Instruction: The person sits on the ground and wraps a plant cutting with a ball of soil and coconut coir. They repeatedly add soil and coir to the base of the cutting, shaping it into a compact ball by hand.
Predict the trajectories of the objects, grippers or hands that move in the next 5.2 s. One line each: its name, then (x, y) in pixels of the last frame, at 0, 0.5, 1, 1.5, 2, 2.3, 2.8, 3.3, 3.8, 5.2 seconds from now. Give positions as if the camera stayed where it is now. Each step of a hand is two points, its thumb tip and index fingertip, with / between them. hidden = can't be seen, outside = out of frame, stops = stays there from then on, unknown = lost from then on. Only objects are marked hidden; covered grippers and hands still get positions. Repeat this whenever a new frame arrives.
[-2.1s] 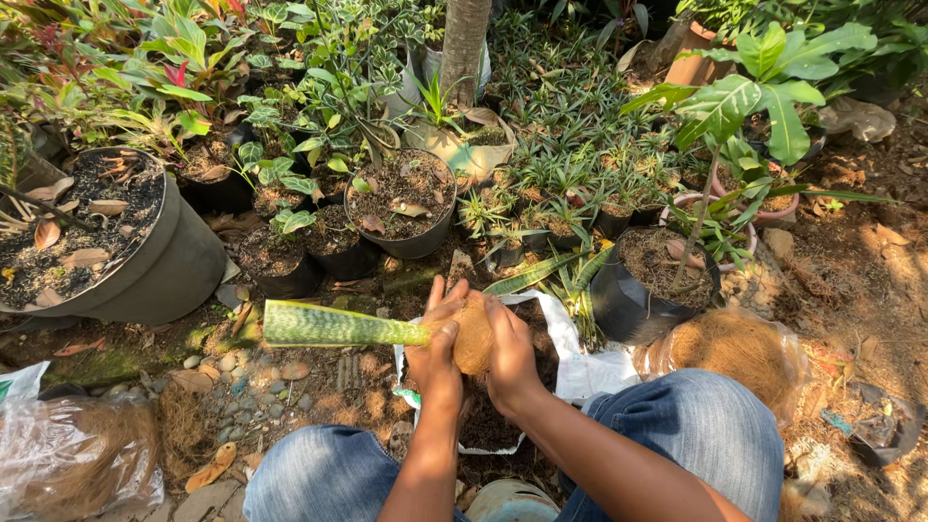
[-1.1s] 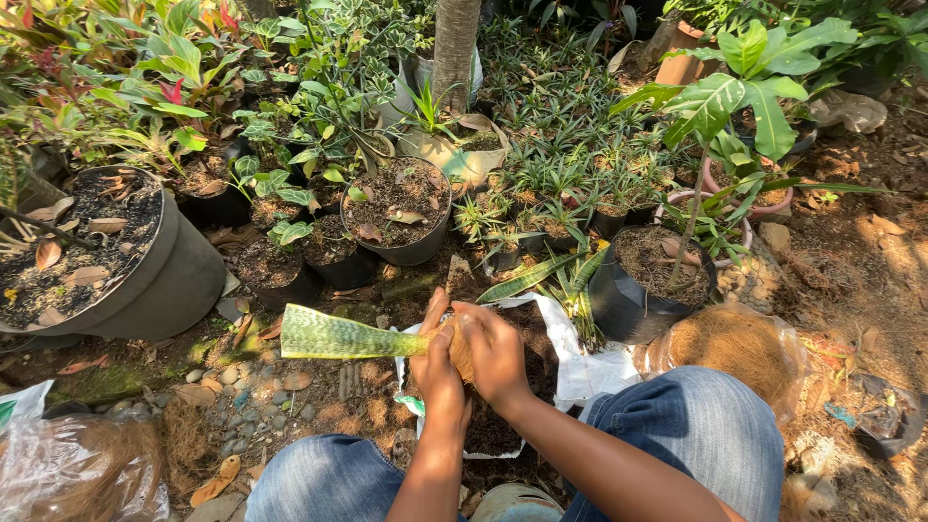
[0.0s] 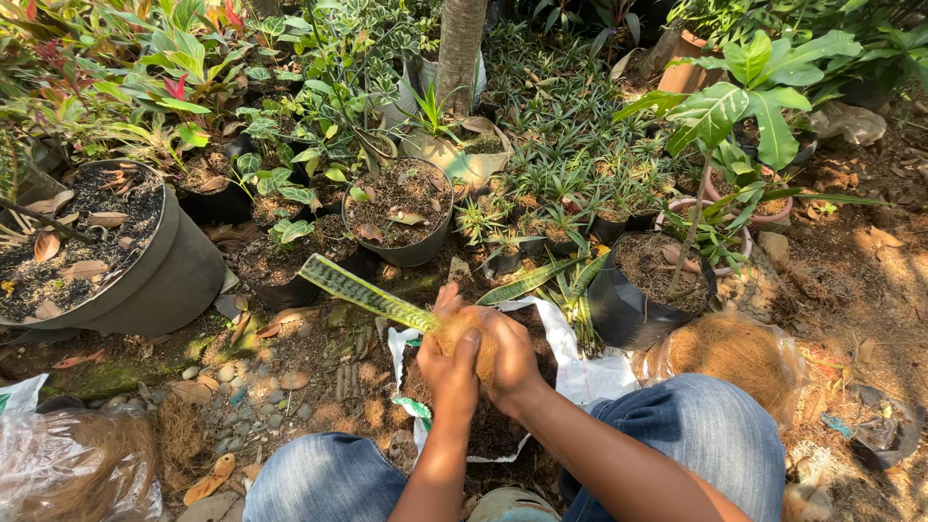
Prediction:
coir-wrapped ball with snake plant cutting: (458, 332) (440, 339) (457, 345) (441, 339) (462, 333) (446, 329) (424, 342) (427, 349) (428, 351) (456, 337)
left hand: (470, 330)/(459, 298) (452, 335)/(440, 317) (480, 346)/(471, 317) (436, 326)/(431, 311) (492, 336)/(470, 304) (474, 327)/(467, 310) (397, 318)/(420, 305) (416, 322)/(433, 309) (415, 329)/(440, 310) (472, 331)/(454, 317)
right hand: (489, 313)/(463, 310) (500, 300)/(440, 300) (494, 310)/(456, 304) (498, 316)/(508, 279) (495, 310)/(470, 315) (498, 300)/(458, 313) (508, 295)/(492, 280) (445, 342)/(431, 312) (444, 357)/(430, 309) (480, 316)/(453, 322)

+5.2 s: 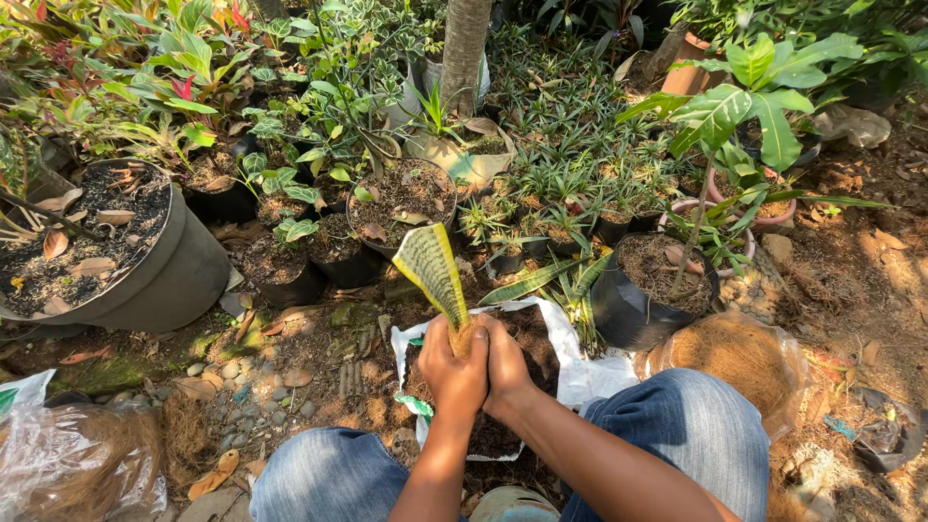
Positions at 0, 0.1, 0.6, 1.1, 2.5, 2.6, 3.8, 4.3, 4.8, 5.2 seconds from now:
coir-wrapped ball with snake plant cutting: (461, 332) (465, 329) (454, 327) (435, 321) (411, 298) (408, 300) stops
left hand: (477, 328)/(460, 313) (468, 329)/(455, 303) (416, 322)/(443, 298) (391, 316)/(416, 301) (374, 286)/(355, 281) (371, 285)/(351, 276) (421, 313)/(406, 305) (403, 357)/(391, 344) (391, 350)/(380, 334) (415, 347)/(405, 329)
right hand: (486, 313)/(459, 319) (491, 317)/(465, 321) (487, 306)/(454, 300) (433, 357)/(449, 284) (399, 308)/(422, 291) (398, 309)/(422, 287) (479, 346)/(488, 329) (449, 361)/(449, 335) (455, 388)/(455, 350) (475, 417)/(470, 374)

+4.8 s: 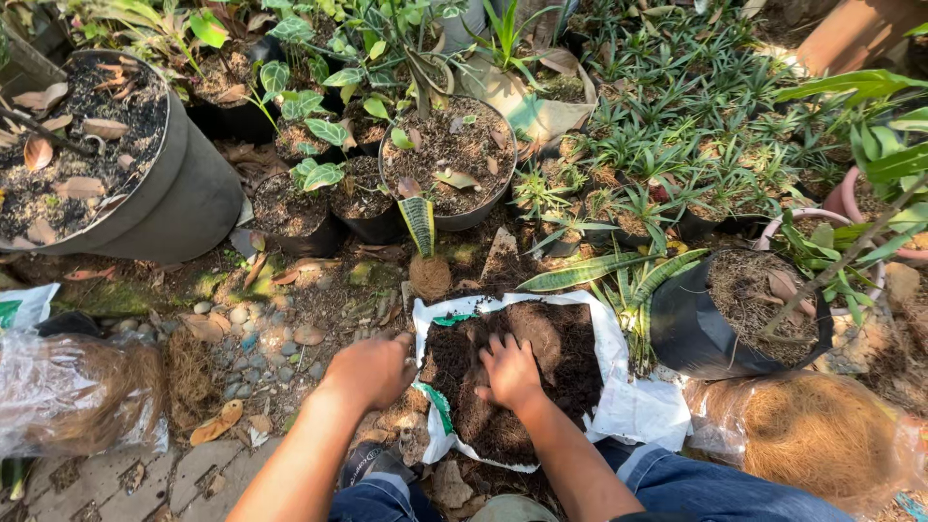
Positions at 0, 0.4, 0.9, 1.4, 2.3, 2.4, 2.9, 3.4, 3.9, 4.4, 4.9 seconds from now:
clump of dark soil: hidden hidden hidden (533, 332) (508, 386) (511, 387) (520, 376) (514, 376) (499, 385) (506, 359) (498, 365)
left hand: (413, 369)/(403, 341) (443, 368)/(433, 338) (450, 372)/(442, 334) (517, 350)/(502, 331) (493, 352)/(515, 337) (497, 353)/(515, 335) (498, 354)/(508, 336) (494, 347)/(514, 331) (481, 346)/(506, 326) (467, 342)/(502, 322) (461, 346)/(494, 323)
right hand: (479, 395)/(485, 349) (498, 434)/(498, 382) (520, 409)/(518, 383) (539, 335)/(552, 309) (517, 384)/(538, 338) (523, 383)/(538, 341) (542, 366)/(553, 337) (535, 372)/(544, 340) (524, 405)/(507, 361) (477, 447)/(479, 388) (563, 373)/(563, 341)

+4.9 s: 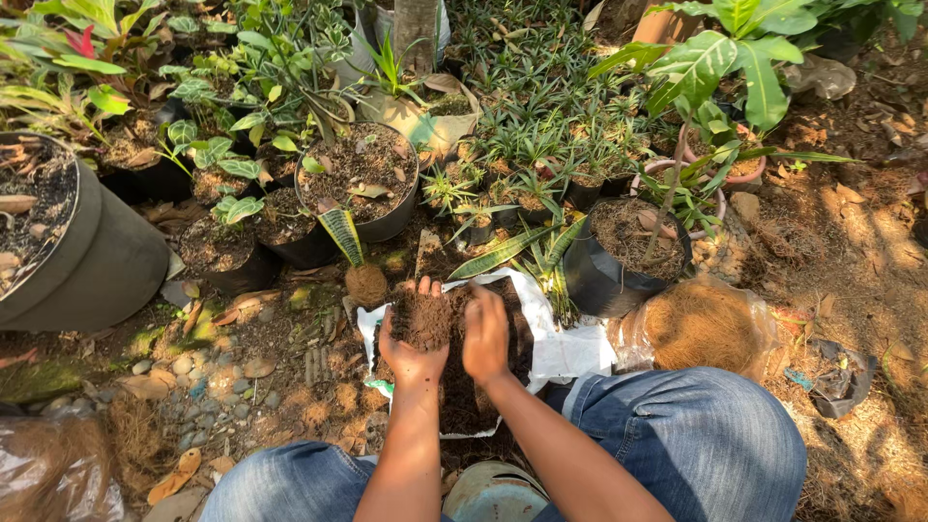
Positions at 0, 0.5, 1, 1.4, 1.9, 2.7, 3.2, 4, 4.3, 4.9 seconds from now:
clump of dark soil: (422, 319) (422, 318) (417, 323) (425, 321) (424, 322) (425, 320) (427, 319) (455, 337) (439, 345) (423, 334)
left hand: (386, 308)/(411, 284) (386, 306)/(412, 280) (380, 311)/(406, 280) (392, 312)/(416, 289) (393, 308)/(418, 283) (393, 305)/(419, 280) (393, 303)/(421, 281) (437, 314)/(462, 308) (426, 302)/(454, 303) (415, 299)/(442, 278)
right hand: (473, 306)/(472, 286) (478, 400)/(465, 379) (467, 348)/(465, 339) (450, 295)/(437, 269) (445, 305)/(433, 278) (447, 295)/(438, 277) (454, 286)/(438, 263) (465, 277)/(470, 297) (426, 310)/(438, 309) (400, 318)/(412, 262)

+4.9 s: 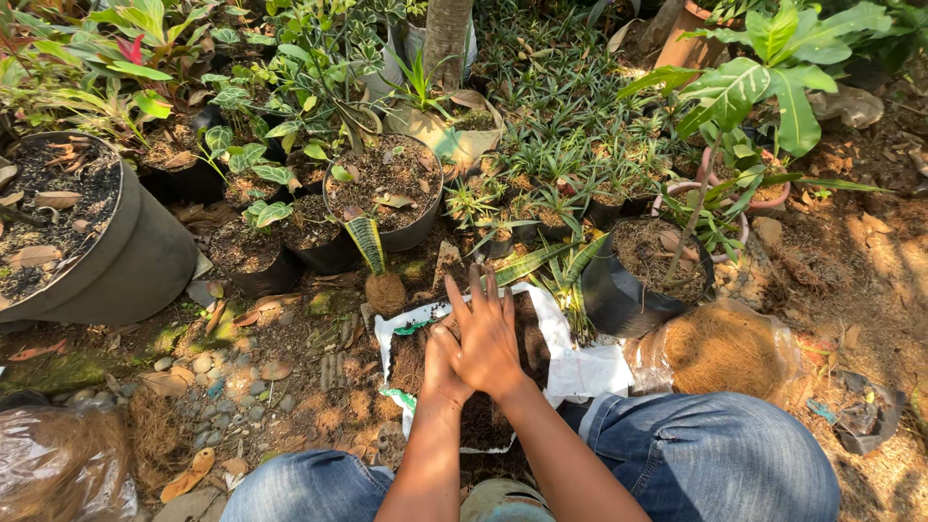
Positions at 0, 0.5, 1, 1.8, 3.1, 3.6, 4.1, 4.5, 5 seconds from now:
clump of dark soil: (455, 345) (453, 326) (448, 328) (441, 332) (468, 367) (475, 363) (469, 354) stops
left hand: (448, 310)/(475, 290) (425, 307)/(453, 285) (421, 309)/(446, 284) (413, 318)/(429, 302) (453, 327)/(479, 314) (461, 322)/(480, 318) (466, 316)/(486, 312) stops
right hand: (436, 327)/(451, 273) (505, 309)/(512, 297) (483, 421)/(473, 413) (468, 311)/(460, 302) (447, 322)/(453, 301) (467, 303)/(481, 309) (477, 299)/(486, 298) (480, 293)/(494, 313) (468, 295)/(477, 299)

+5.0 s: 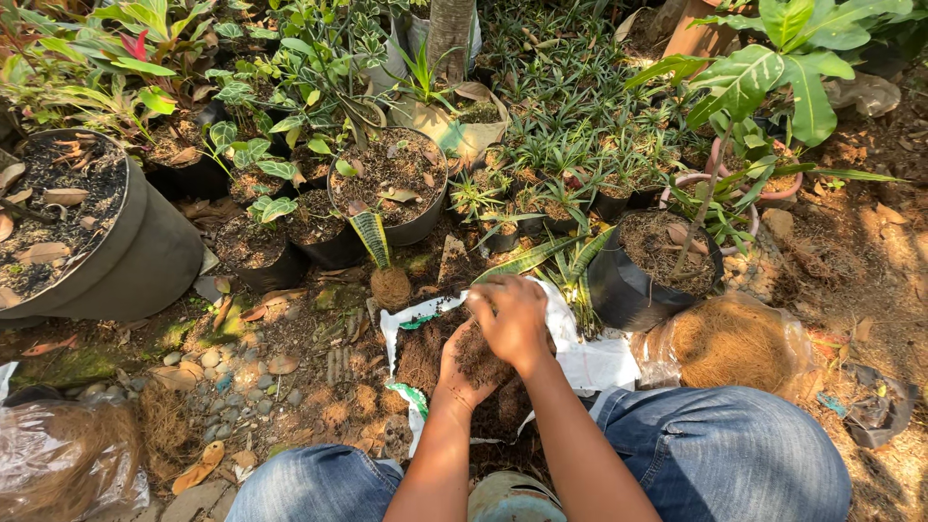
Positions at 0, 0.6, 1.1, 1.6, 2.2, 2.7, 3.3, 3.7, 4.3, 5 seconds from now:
clump of dark soil: (478, 352) (480, 361) (463, 344) (463, 347) (462, 335) (454, 338) (454, 347) (454, 351) (462, 341) (458, 348)
pointed snake plant leaf cutting: hidden hidden (589, 244) (590, 244) (571, 238) (472, 255) (432, 268) (432, 270) (389, 290) (402, 298)
left hand: (471, 315)/(494, 310) (466, 328)/(481, 337) (435, 331)/(462, 319) (441, 326)/(462, 318) (443, 317)/(467, 300) (439, 310)/(455, 291) (433, 308)/(470, 290) (432, 309)/(469, 297) (439, 314)/(451, 306) (449, 318)/(470, 315)
right hand: (471, 293)/(480, 297) (473, 297)/(467, 313) (544, 295)/(551, 296) (544, 283)/(552, 281) (582, 243)/(585, 224) (498, 327)/(492, 315) (476, 347)/(480, 336) (480, 354)/(465, 329) (449, 365)/(452, 337) (465, 349)/(468, 313)

